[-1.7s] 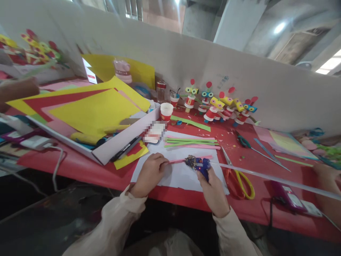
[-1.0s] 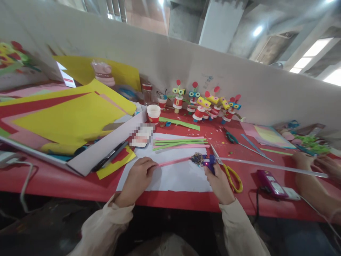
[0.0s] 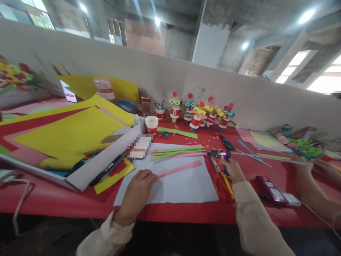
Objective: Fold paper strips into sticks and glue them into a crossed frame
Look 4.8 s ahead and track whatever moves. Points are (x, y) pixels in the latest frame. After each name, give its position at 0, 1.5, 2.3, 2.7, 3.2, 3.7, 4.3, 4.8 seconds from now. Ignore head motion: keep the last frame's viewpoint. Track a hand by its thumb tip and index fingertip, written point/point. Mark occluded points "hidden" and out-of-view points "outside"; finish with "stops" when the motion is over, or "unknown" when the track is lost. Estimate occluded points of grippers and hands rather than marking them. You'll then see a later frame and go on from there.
pink folded paper strip: (177, 170) (194, 144) (185, 144) (178, 145) (162, 141) (173, 145) (157, 143) (171, 145)
left hand: (153, 178)/(158, 180) (170, 147)/(173, 150) (176, 152)/(178, 151) (175, 144)/(175, 145) (162, 139)/(159, 141) (174, 146)/(174, 146) (167, 142)/(166, 143) (172, 144)/(171, 145)
right hand: (220, 158)/(220, 163) (179, 147)/(179, 147) (187, 144)/(189, 144) (180, 146)/(180, 145) (191, 142)/(193, 143) (178, 147)/(177, 146) stops

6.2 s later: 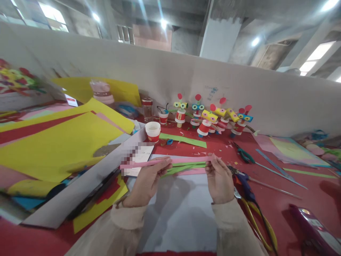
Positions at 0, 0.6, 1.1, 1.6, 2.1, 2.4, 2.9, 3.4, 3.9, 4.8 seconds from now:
pink folded paper strip: (168, 161) (196, 160) (181, 172) hidden hidden hidden hidden hidden hidden hidden
wide green paper strip: (184, 139) (184, 139) (184, 139) (178, 139) (185, 126) (178, 179) (176, 228) (174, 225) (176, 222) (172, 225)
left hand: (171, 160)/(169, 159) (145, 151)/(143, 149) (171, 172)/(178, 168) (175, 171)/(180, 167) (176, 168)/(182, 160) (170, 202)/(186, 197) (161, 239)/(169, 237) (163, 223)/(163, 228) (166, 221)/(155, 228) (159, 223)/(144, 228)
right hand: (210, 157)/(209, 157) (208, 158)/(209, 164) (192, 167)/(196, 177) (184, 144)/(185, 144) (193, 127)/(194, 128) (188, 189)/(182, 186) (192, 232)/(188, 233) (202, 223)/(207, 229) (209, 219)/(212, 224) outside/(184, 229)

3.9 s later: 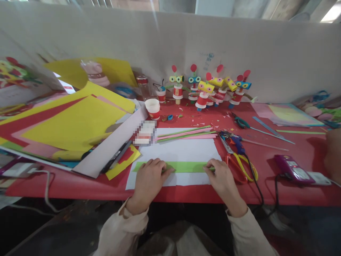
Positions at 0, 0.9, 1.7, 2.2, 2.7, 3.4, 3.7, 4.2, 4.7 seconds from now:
left hand: (171, 169)/(163, 173) (166, 171)/(155, 174) (143, 170)/(135, 176) (137, 171)/(137, 167) (144, 172)/(142, 175) (142, 170)/(139, 167) (142, 176)/(151, 174) (157, 193)/(160, 176) (158, 193)/(161, 176)
right hand: (205, 168)/(207, 170) (184, 190)/(185, 172) (194, 192)/(198, 171) (195, 191)/(198, 171) (194, 190)/(198, 171) (195, 191)/(198, 171) (195, 191)/(198, 171) (195, 190)/(198, 171) (191, 190)/(196, 171)

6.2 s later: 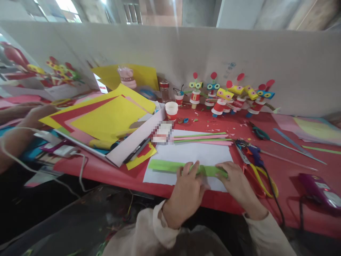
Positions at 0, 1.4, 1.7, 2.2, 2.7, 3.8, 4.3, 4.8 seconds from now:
left hand: (206, 184)/(204, 176) (200, 172)/(209, 173) (202, 172)/(208, 173) (212, 168)/(212, 170) (206, 167)/(208, 169) (199, 167)/(203, 169) (198, 167)/(200, 169) (192, 167)/(195, 168)
right hand: (216, 172)/(214, 168) (221, 177)/(213, 174) (223, 178)/(214, 174) (226, 168)/(213, 159) (220, 178)/(215, 164) (216, 178)/(206, 166) (205, 178)/(202, 165) (205, 179)/(202, 164)

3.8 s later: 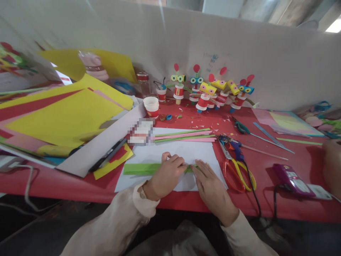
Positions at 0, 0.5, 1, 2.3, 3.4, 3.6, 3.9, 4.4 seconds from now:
left hand: (181, 168)/(186, 170) (180, 169)/(182, 170) (173, 169)/(178, 169) (124, 171)/(131, 171) (167, 184)/(173, 170) (182, 181)/(187, 169) (177, 172)/(182, 173) (174, 170)/(179, 170)
right hand: (199, 178)/(190, 166) (188, 180)/(186, 165) (188, 180)/(185, 165) (190, 182)/(183, 168) (190, 180)/(183, 168) (196, 174)/(189, 165) (196, 168)/(194, 168) (190, 170)/(189, 171)

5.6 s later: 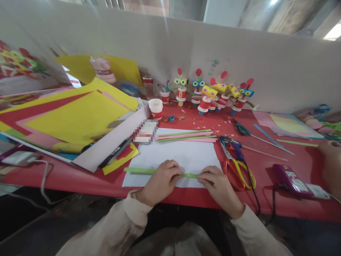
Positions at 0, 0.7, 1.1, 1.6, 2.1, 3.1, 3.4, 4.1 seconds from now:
wide green paper strip: (168, 174) (173, 138) (178, 136) (179, 141) (176, 139) (178, 141) (178, 143) (174, 150)
left hand: (178, 175)/(184, 177) (177, 138)/(178, 144) (183, 136)/(182, 143) (176, 141)/(178, 147) (177, 139)/(177, 146) (172, 147)/(182, 136) (153, 157)/(164, 153) (169, 157)/(173, 156)
right hand: (200, 178)/(196, 179) (188, 130)/(190, 128) (190, 128)/(191, 129) (186, 136)/(185, 141) (182, 134)/(182, 139) (189, 130)/(190, 134) (192, 130)/(194, 134) (187, 149)/(192, 148)

